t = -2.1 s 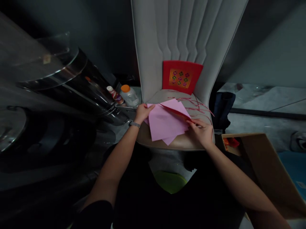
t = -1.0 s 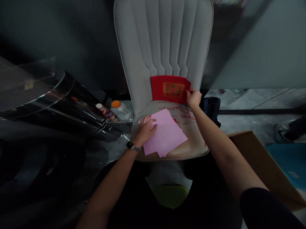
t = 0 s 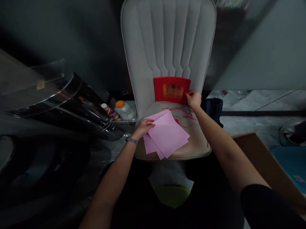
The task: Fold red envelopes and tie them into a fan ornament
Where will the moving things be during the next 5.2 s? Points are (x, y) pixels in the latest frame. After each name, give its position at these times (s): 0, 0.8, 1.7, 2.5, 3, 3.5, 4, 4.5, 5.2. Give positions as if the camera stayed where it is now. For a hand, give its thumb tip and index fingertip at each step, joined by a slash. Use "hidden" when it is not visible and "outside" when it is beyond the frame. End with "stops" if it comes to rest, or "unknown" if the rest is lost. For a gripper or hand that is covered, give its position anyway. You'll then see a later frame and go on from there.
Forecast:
red foil-printed paper sheet with pink back: (176, 92) (181, 94) (177, 90) (173, 91) stops
red foil-printed paper sheet with pink back: (168, 134) (167, 134) (168, 134) (165, 133) (166, 130) (183, 142) (172, 134) (172, 131) (175, 141)
left hand: (156, 126)/(154, 122) (152, 114)/(159, 121) (150, 126)/(147, 120) (152, 118)/(152, 121) (155, 128)/(153, 122) (172, 128)/(169, 121) (165, 128)/(165, 124) (168, 123)/(168, 120) (177, 134)/(175, 130)

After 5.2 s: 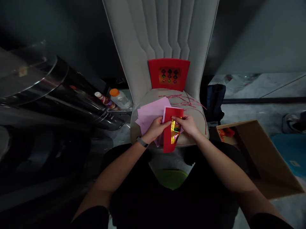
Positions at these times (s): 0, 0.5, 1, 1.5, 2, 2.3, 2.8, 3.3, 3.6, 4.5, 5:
red foil-printed paper sheet with pink back: (172, 129) (173, 134) (173, 135) (174, 136) (175, 136) (175, 136) (174, 135) (173, 133) (171, 130) (172, 127) (170, 123)
left hand: (173, 121)/(171, 118) (167, 118)/(167, 117) (167, 117)/(167, 118) (167, 118)/(167, 119) (167, 119)/(167, 119) (168, 119)/(167, 119) (166, 118)/(167, 118) (165, 115)/(165, 116) (163, 112)/(164, 113) (166, 116)/(166, 117) (163, 113)/(163, 114)
right hand: (172, 117)/(172, 116) (170, 121)/(170, 118) (171, 121)/(170, 119) (171, 121)/(171, 118) (175, 115)/(177, 116) (177, 113)/(177, 115) (177, 113)/(177, 114) (176, 115)/(177, 115) (174, 116)/(176, 117) (178, 113)/(179, 114) (174, 116)/(175, 117)

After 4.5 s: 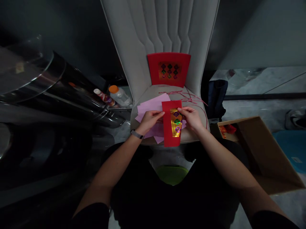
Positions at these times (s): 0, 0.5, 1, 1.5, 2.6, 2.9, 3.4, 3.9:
red foil-printed paper sheet with pink back: (172, 123) (170, 119) (171, 118) (171, 114) (171, 111) (170, 110) (170, 109) (171, 108)

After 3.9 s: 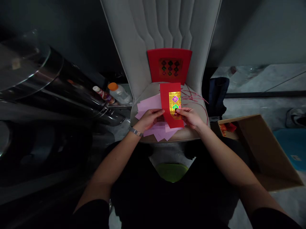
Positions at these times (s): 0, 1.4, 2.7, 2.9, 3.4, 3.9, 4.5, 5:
red foil-printed paper sheet with pink back: (172, 106) (169, 111) (166, 108) (164, 113) (164, 113) (165, 123) (169, 128) (169, 129)
left hand: (165, 111)/(167, 111) (166, 113)/(165, 113) (161, 107)/(160, 108) (160, 105)/(162, 105) (165, 110)/(164, 108) (167, 111)/(168, 109) (171, 116)/(173, 112) (173, 119)/(174, 115)
right hand: (176, 110)/(176, 111) (175, 113)/(175, 114) (175, 116)/(175, 117) (170, 121)/(171, 122) (171, 117)/(170, 115) (170, 116)/(172, 116) (173, 112)/(175, 112) (177, 108)/(178, 109)

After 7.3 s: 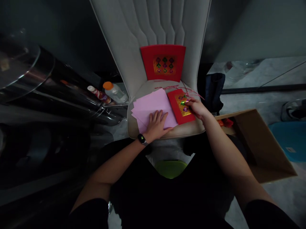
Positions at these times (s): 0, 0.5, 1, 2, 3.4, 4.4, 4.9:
red foil-printed paper sheet with pink back: (181, 106) (200, 92) (194, 95) (184, 101) (173, 110) stops
stack of pink-backed red paper sheets: (153, 111) (154, 111) (153, 110) (152, 110) (135, 97) (143, 106) (147, 108)
left hand: (172, 128)/(168, 114) (168, 122)/(166, 111) (166, 131)/(162, 113) (164, 128)/(161, 112) (131, 104)/(132, 106) (155, 119)/(156, 116) (158, 123)/(157, 118)
right hand: (184, 103)/(187, 101) (199, 95)/(202, 93) unknown

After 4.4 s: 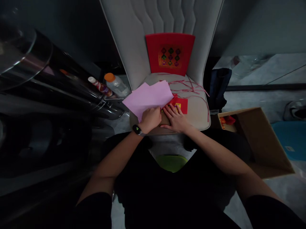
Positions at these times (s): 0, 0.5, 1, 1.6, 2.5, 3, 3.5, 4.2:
stack of pink-backed red paper sheets: (148, 99) (152, 101) (153, 100) (155, 102) (160, 115) stops
red foil-printed paper sheet with pink back: hidden hidden (155, 101) (156, 100) (164, 100) (155, 90) (174, 99) (171, 114)
left hand: (158, 113)/(159, 111) (161, 118)/(160, 113) (165, 116)/(159, 103) (166, 118)/(167, 109) (151, 97)/(151, 94) (146, 91)/(144, 89) (178, 124)/(182, 117) (170, 104)/(170, 101)
right hand: (161, 127)/(163, 108) (176, 127)/(184, 112) (177, 104)/(177, 98) (176, 102)/(177, 98) (183, 97)/(183, 91) (185, 93)/(188, 90) (188, 92)/(172, 97) (165, 114)/(170, 100)

